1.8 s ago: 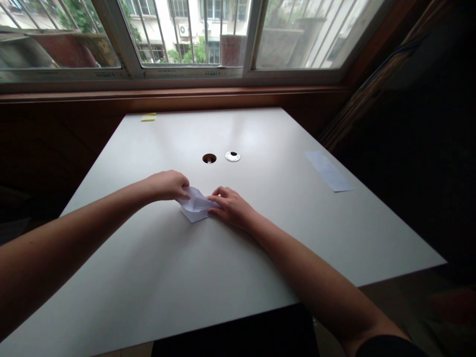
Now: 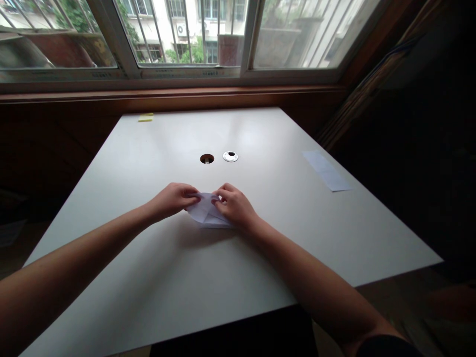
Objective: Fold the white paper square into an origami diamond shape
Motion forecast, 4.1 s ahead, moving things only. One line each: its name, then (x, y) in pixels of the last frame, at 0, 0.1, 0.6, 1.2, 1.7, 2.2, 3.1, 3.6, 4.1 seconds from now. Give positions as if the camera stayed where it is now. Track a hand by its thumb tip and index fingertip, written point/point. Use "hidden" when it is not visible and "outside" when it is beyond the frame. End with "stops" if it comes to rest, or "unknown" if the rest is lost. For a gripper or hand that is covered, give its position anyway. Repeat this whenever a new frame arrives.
left hand: (200, 200)/(200, 201) (201, 199)/(202, 200) (195, 199)/(197, 201) (187, 197)/(189, 199) (180, 204)/(188, 208) (178, 214)/(183, 213) (179, 211)/(180, 209) (182, 216)/(185, 213) (182, 211)/(182, 214)
right hand: (215, 201)/(211, 199) (216, 201)/(212, 201) (214, 204)/(209, 202) (216, 207)/(204, 200) (214, 208)/(200, 202) (214, 208)/(200, 202) (214, 205)/(201, 197) (210, 229)/(213, 223) (212, 217)/(215, 218)

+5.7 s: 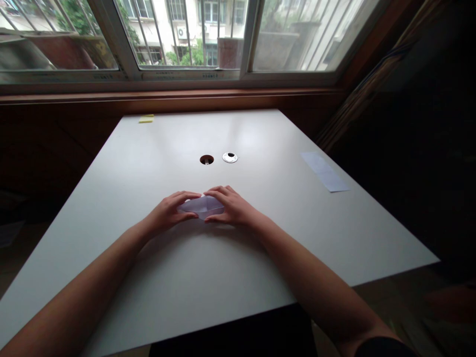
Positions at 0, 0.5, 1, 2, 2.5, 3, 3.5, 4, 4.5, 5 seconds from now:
left hand: (197, 217)/(202, 199) (198, 202)/(193, 199) (201, 201)/(194, 199) (199, 198)/(196, 198) (200, 198)/(198, 201) (199, 209)/(190, 210) (197, 202)/(191, 203) (193, 201)/(188, 205) (192, 204)/(199, 203) (185, 205)/(192, 202)
right hand: (207, 222)/(204, 197) (207, 225)/(204, 188) (215, 203)/(216, 204) (217, 202)/(217, 203) (218, 203)/(218, 204) (217, 204)/(218, 206) (217, 205)/(218, 206) (219, 206)/(216, 206) (217, 208)/(205, 202) (219, 207)/(201, 203)

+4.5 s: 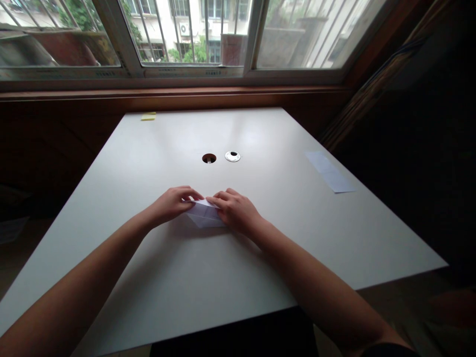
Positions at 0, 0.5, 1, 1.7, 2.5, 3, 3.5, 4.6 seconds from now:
partly folded white origami paper: (205, 214) (203, 215) (205, 214) (206, 210) (198, 219) (189, 228) (190, 227) (190, 222)
left hand: (194, 203)/(201, 202) (187, 205)/(195, 202) (188, 208)/(191, 205) (188, 198)/(189, 201) (186, 192)/(187, 190) (192, 196)/(190, 190) (192, 195)/(190, 187) (185, 190)/(183, 191)
right hand: (220, 208)/(207, 201) (221, 207)/(203, 203) (223, 208)/(205, 205) (227, 207)/(204, 198) (211, 211)/(202, 210) (199, 213)/(202, 210) (198, 215)/(198, 215) (199, 216)/(197, 209)

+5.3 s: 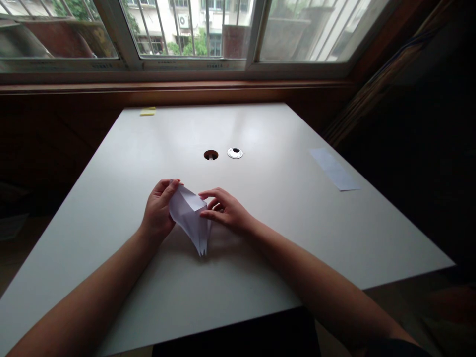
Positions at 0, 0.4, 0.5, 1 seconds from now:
partly folded white origami paper: (191, 216) (190, 211) (191, 209) (202, 198)
right hand: (202, 215)/(200, 198) (204, 217)/(203, 192) (207, 215)/(204, 190) (221, 201)/(214, 183)

